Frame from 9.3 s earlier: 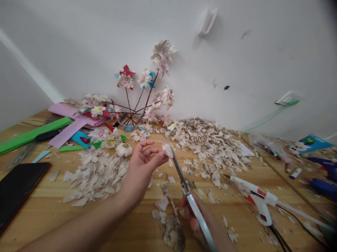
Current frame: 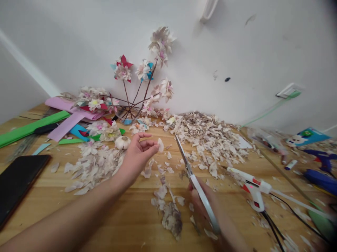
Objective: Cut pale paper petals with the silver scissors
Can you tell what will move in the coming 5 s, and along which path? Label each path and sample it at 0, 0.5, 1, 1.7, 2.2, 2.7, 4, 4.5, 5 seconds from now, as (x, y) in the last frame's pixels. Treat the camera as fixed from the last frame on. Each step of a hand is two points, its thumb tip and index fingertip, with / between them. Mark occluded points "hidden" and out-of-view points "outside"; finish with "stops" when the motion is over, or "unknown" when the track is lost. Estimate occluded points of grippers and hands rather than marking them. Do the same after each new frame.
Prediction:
silver scissors: hidden (200, 176) (186, 201) (200, 195) (212, 194) (236, 205) (211, 159) (217, 165) (228, 179)
small heap of pale and brown scraps: (170, 212) (170, 212) (170, 212) (178, 209) (186, 204) (211, 210) (223, 229) (219, 229) hidden
left hand: (162, 144)/(151, 136) (118, 166)/(119, 155) (151, 209)/(161, 188) (171, 212)/(170, 189) (159, 191)/(161, 174) outside/(205, 211) (211, 240)/(216, 211) (212, 246)/(204, 201) outside

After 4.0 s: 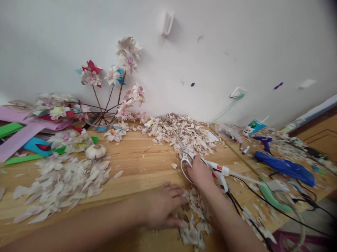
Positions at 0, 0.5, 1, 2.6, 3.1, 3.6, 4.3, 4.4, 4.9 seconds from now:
silver scissors: (186, 155) (188, 160) (192, 170) hidden (154, 170) (154, 171) (158, 167) stops
large pale papery piece: hidden hidden (180, 188) (137, 181) (135, 183) (141, 192) (141, 191) (141, 191) (143, 189)
left hand: (185, 230)/(190, 202) (187, 236)/(181, 196) outside/(220, 249) (139, 186)/(137, 180) (139, 181)/(138, 179) (137, 183)/(138, 173) (142, 186)/(140, 175) (142, 185)/(139, 175) (142, 190)/(140, 172)

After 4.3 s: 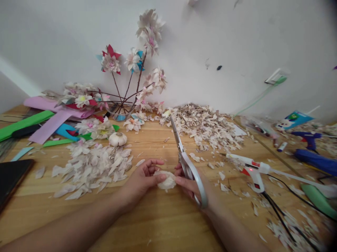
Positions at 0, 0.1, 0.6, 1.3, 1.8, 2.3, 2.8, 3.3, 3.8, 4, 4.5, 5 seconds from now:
silver scissors: (184, 157) (185, 156) (184, 157) (178, 162) (178, 162) (180, 161) (179, 162) (181, 162) (182, 162) (179, 164) (179, 164) (181, 162)
left hand: (168, 175)/(163, 164) (168, 174)/(162, 163) (168, 179)/(162, 161) (168, 178)/(161, 162) (168, 175)/(161, 162) (169, 177)/(162, 160) (171, 177)/(162, 162) (168, 176)/(161, 164) (169, 175)/(159, 160) (168, 177)/(158, 160) (163, 177)/(161, 160) (163, 177)/(158, 154)

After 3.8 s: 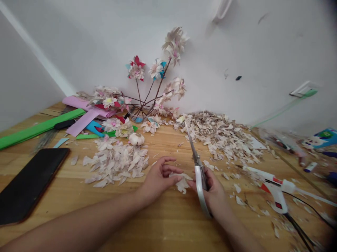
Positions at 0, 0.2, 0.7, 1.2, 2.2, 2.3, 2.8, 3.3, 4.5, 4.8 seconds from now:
silver scissors: (198, 167) (196, 168) (194, 168) (196, 167) (196, 166) (194, 167) (204, 166) (198, 171) (188, 179) (188, 179)
large pale papery piece: (182, 182) (181, 183) (181, 185) (182, 181) (181, 181) (181, 181) (184, 177) (167, 145) (164, 141) (165, 142)
left hand: (186, 177)/(176, 162) (186, 179)/(175, 162) (179, 179)/(178, 162) (179, 178)/(174, 156) (180, 176)/(171, 156) (181, 175)/(171, 156) (183, 174)/(172, 162) (166, 144)/(155, 139) (161, 141)/(154, 138) (162, 142)/(155, 139)
right hand: (186, 182)/(194, 173) (184, 182)/(192, 175) (188, 183)/(193, 175) (189, 180)/(194, 173) (187, 180)/(192, 172) (186, 180)/(192, 173) (190, 174)/(197, 172) (189, 187)/(191, 180) (181, 202)/(179, 187) (182, 203)/(180, 189)

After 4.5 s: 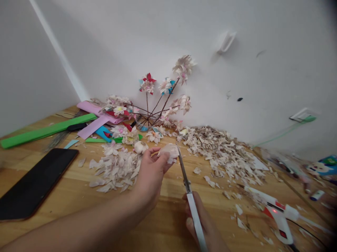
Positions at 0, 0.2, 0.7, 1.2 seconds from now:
large pale papery piece: (170, 153) (170, 153) (170, 152) (162, 145)
left hand: (167, 152)/(160, 148) (168, 153)/(161, 149) (168, 153)/(161, 148) (167, 144)/(158, 138)

